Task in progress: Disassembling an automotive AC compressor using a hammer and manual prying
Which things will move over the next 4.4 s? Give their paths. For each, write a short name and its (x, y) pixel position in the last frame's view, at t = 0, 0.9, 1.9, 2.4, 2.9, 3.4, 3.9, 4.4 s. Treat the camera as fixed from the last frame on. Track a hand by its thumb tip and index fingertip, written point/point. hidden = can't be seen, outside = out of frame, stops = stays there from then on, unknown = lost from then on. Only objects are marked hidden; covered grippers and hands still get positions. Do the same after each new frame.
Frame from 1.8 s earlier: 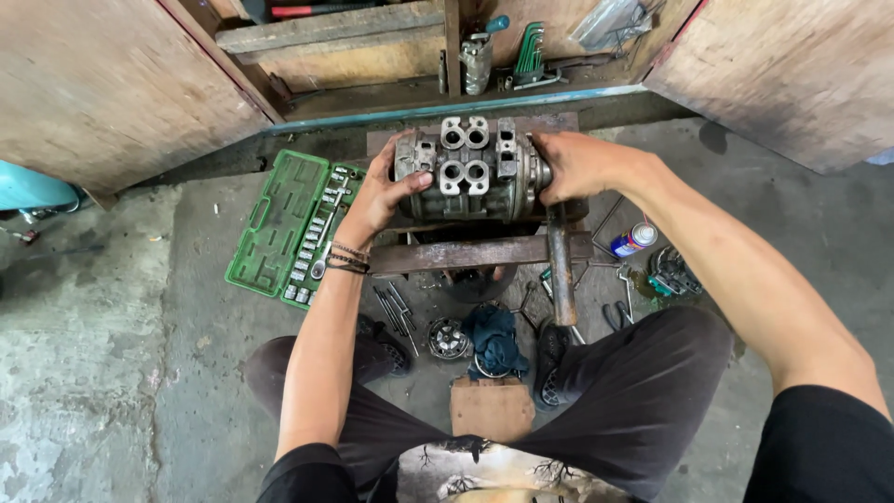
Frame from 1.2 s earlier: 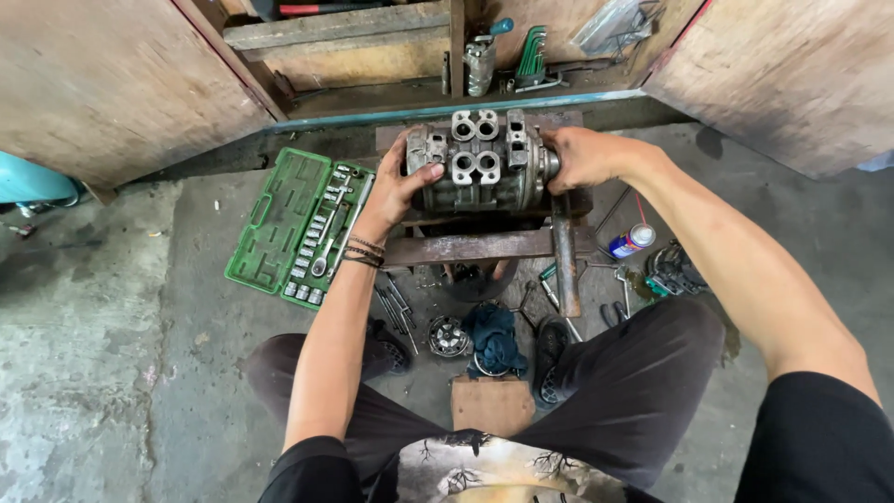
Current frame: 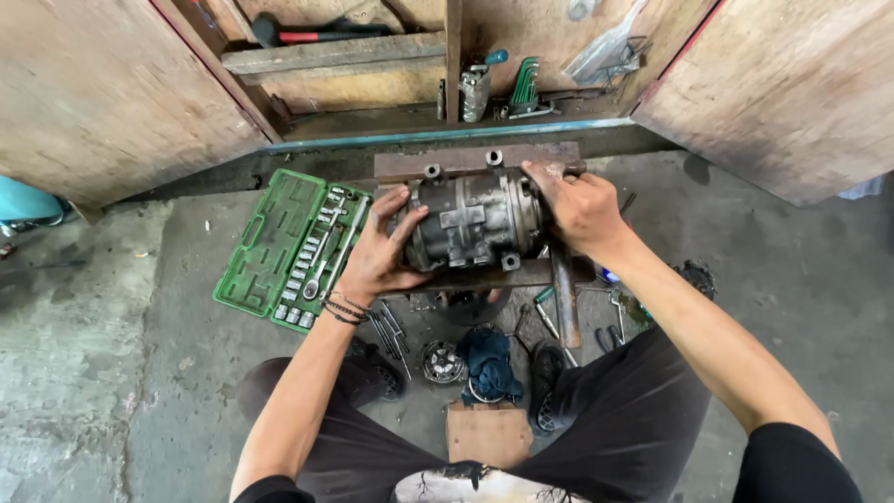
grey metal AC compressor: (472, 219) (463, 230) (465, 220) (462, 209) (460, 203) (456, 205) (460, 204) (468, 206)
claw hammer: (560, 263) (560, 263) (560, 263) (560, 263) (573, 245) (617, 233) (614, 244) (630, 228)
left hand: (440, 267)/(426, 207) (446, 255)/(406, 166) (431, 229)/(420, 204) (424, 226)/(422, 194) (436, 249)/(389, 158) (440, 250)/(397, 171) (446, 245)/(407, 166) (449, 250)/(415, 173)
right hand: (549, 185)/(522, 157) (539, 199)/(517, 178) (534, 177)/(526, 181) (549, 185)/(549, 176) (558, 258)/(586, 258) (606, 287)/(629, 263) (602, 290)/(633, 262) (645, 285)/(661, 240)

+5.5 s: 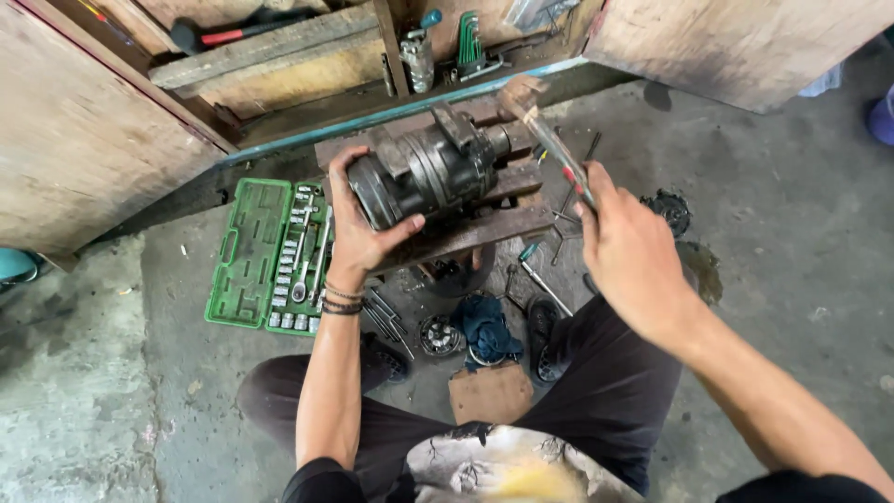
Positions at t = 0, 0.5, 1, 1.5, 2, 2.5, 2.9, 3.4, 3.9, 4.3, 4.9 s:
grey metal AC compressor: (425, 169) (427, 168) (427, 166) (428, 164) (414, 165) (408, 167) (409, 172) (411, 188) stops
claw hammer: (562, 156) (541, 173) (565, 159) (538, 166) (564, 153) (522, 168) (529, 204) (529, 204) (529, 204) (529, 204) (520, 174)
left hand: (427, 224)/(366, 151) (429, 221)/(368, 154) (429, 220)/(367, 151) (432, 218)/(368, 152) (413, 217)/(356, 148) (397, 222)/(348, 150) (398, 233)/(348, 158) (406, 246)/(355, 175) stops
right hand: (582, 210)/(589, 167) (561, 226)/(568, 184) (576, 216)/(586, 168) (555, 221)/(558, 179) (566, 195)/(582, 164) (538, 202)/(540, 160) (508, 198)/(516, 113) (488, 226)/(461, 120) (469, 232)/(448, 128) (484, 226)/(459, 133) (529, 233)/(541, 171)

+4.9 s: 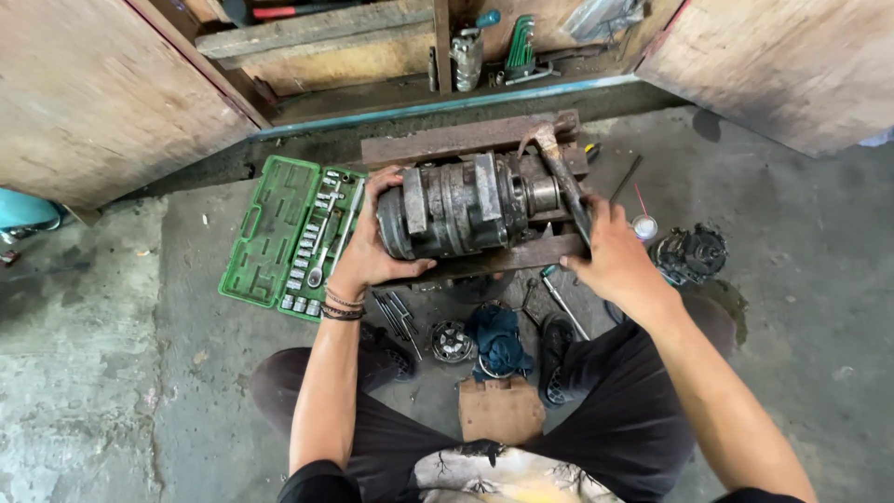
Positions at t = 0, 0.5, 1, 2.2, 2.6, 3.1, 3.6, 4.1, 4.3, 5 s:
claw hammer: (578, 212) (614, 188) (589, 208) (572, 166) (573, 148) (571, 164) (573, 152) (591, 165) (581, 176) (577, 272)
right hand: (565, 263)/(586, 201) (610, 227)/(627, 201) (581, 235)/(591, 214) (572, 202)/(583, 188) (583, 187)/(593, 164) (576, 205)/(584, 181) (593, 192)/(594, 168) (592, 212)/(598, 194) (585, 221)/(592, 209) (536, 228)/(516, 145)

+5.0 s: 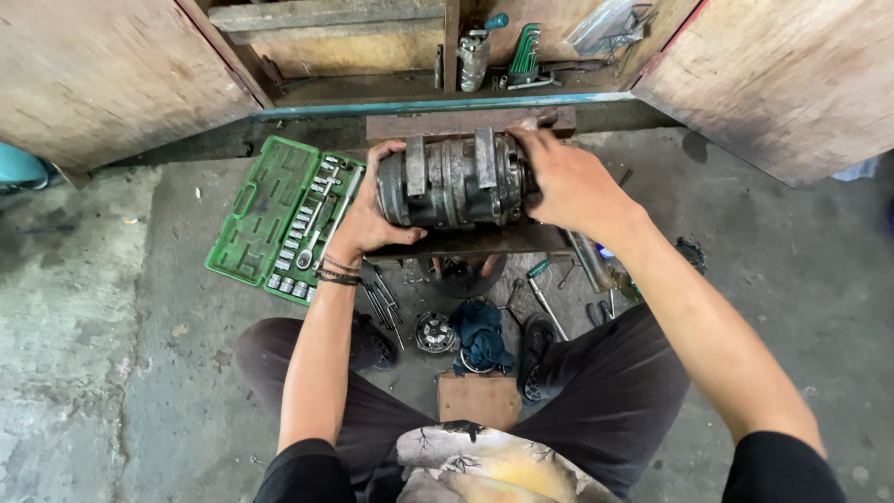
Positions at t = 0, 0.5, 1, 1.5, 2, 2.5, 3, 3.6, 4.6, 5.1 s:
grey metal AC compressor: (455, 180) (454, 185) (457, 184) (456, 188) (456, 192) (456, 190) (456, 188) (453, 177) (473, 192) (484, 185)
left hand: (426, 239)/(404, 151) (425, 241)/(404, 158) (426, 240)/(406, 159) (428, 241)/(407, 159) (428, 245)/(405, 162) (426, 243)/(401, 158) (427, 243)/(402, 153) (422, 233)/(397, 145) (463, 240)/(430, 152) (469, 234)/(459, 145)
right hand: (530, 209)/(517, 128) (531, 207)/(524, 139) (535, 210)/(523, 146) (514, 240)/(495, 130) (507, 248)/(503, 153) (507, 244)/(499, 147) (512, 241)/(502, 141) (531, 186)/(527, 152) (531, 211)/(523, 175) (508, 213)/(516, 167)

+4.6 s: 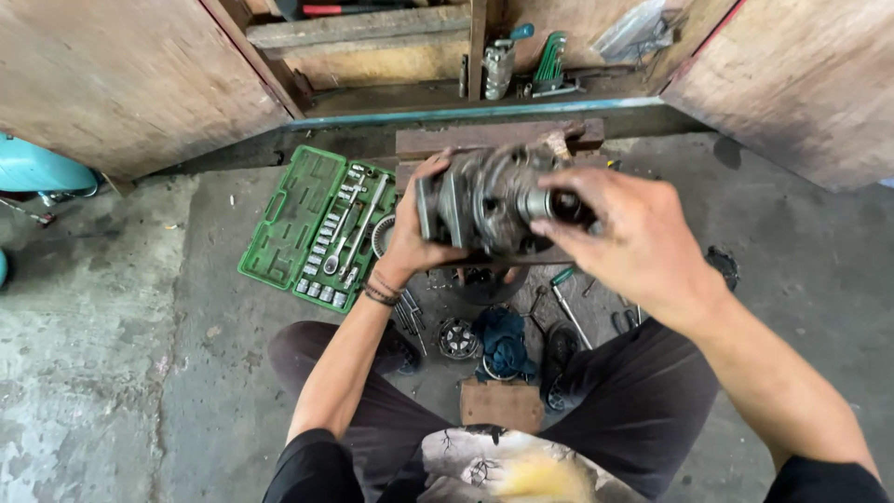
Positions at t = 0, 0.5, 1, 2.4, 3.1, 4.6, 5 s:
grey metal AC compressor: (496, 204) (506, 197) (507, 200) (486, 174) (490, 180) (495, 175) (500, 176)
claw hammer: (560, 144) (560, 144) (560, 144) (560, 144) hidden (578, 189) (570, 192)
left hand: (484, 251)/(454, 164) (490, 244)/(482, 157) (518, 268)/(463, 151) (495, 233)/(447, 148) (520, 170)/(503, 89) (506, 142)/(508, 125) (510, 158)/(502, 76)
right hand: (553, 225)/(546, 189) (531, 226)/(539, 180) (519, 226)/(563, 174) (495, 215)/(486, 114) (518, 219)/(557, 143) (565, 202)/(597, 167) (562, 214)/(590, 199)

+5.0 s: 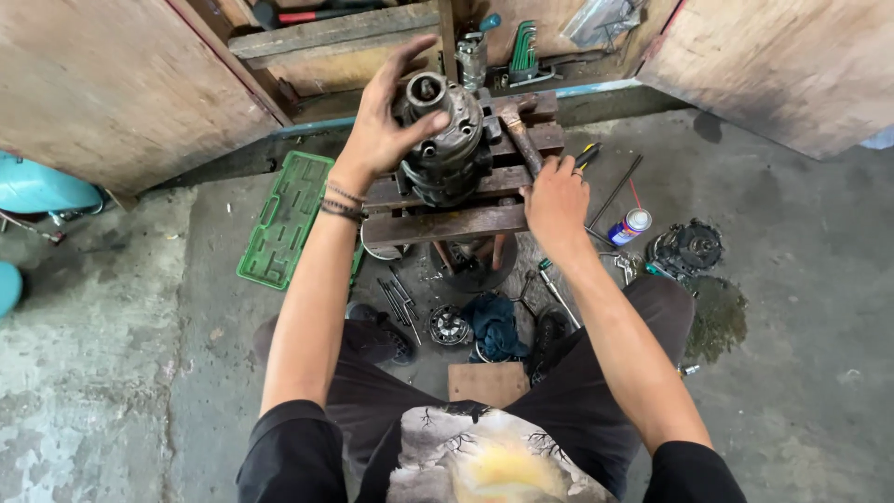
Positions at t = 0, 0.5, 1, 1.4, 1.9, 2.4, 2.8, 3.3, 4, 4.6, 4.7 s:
grey metal AC compressor: (443, 140) (443, 131) (463, 127) (464, 129) (457, 132) (463, 133) (482, 137) (471, 162) (473, 156) (464, 162) (463, 160)
claw hammer: (534, 165) (588, 148) (551, 213) (569, 191) (535, 235) (549, 80) (565, 74) (570, 144) (606, 147) (602, 149) (605, 126)
left hand: (452, 122)/(433, 42) (457, 207)/(403, 131) (466, 204)/(424, 136) (462, 207)/(422, 132) (461, 210)/(422, 142) (469, 205)/(423, 138) (453, 203)/(430, 117) (426, 202)/(443, 119) (476, 198)/(458, 113) (437, 173)/(423, 126) (435, 172)/(422, 127)
right hand: (528, 187)/(553, 170) (577, 176)/(609, 152) (543, 226)/(543, 191) (571, 201)/(565, 168) (539, 238)/(531, 211) (505, 119)/(536, 78) (518, 101)/(547, 103) (541, 145)/(560, 163) (608, 167)/(629, 176) (603, 162)/(633, 151) (612, 147)/(637, 138)

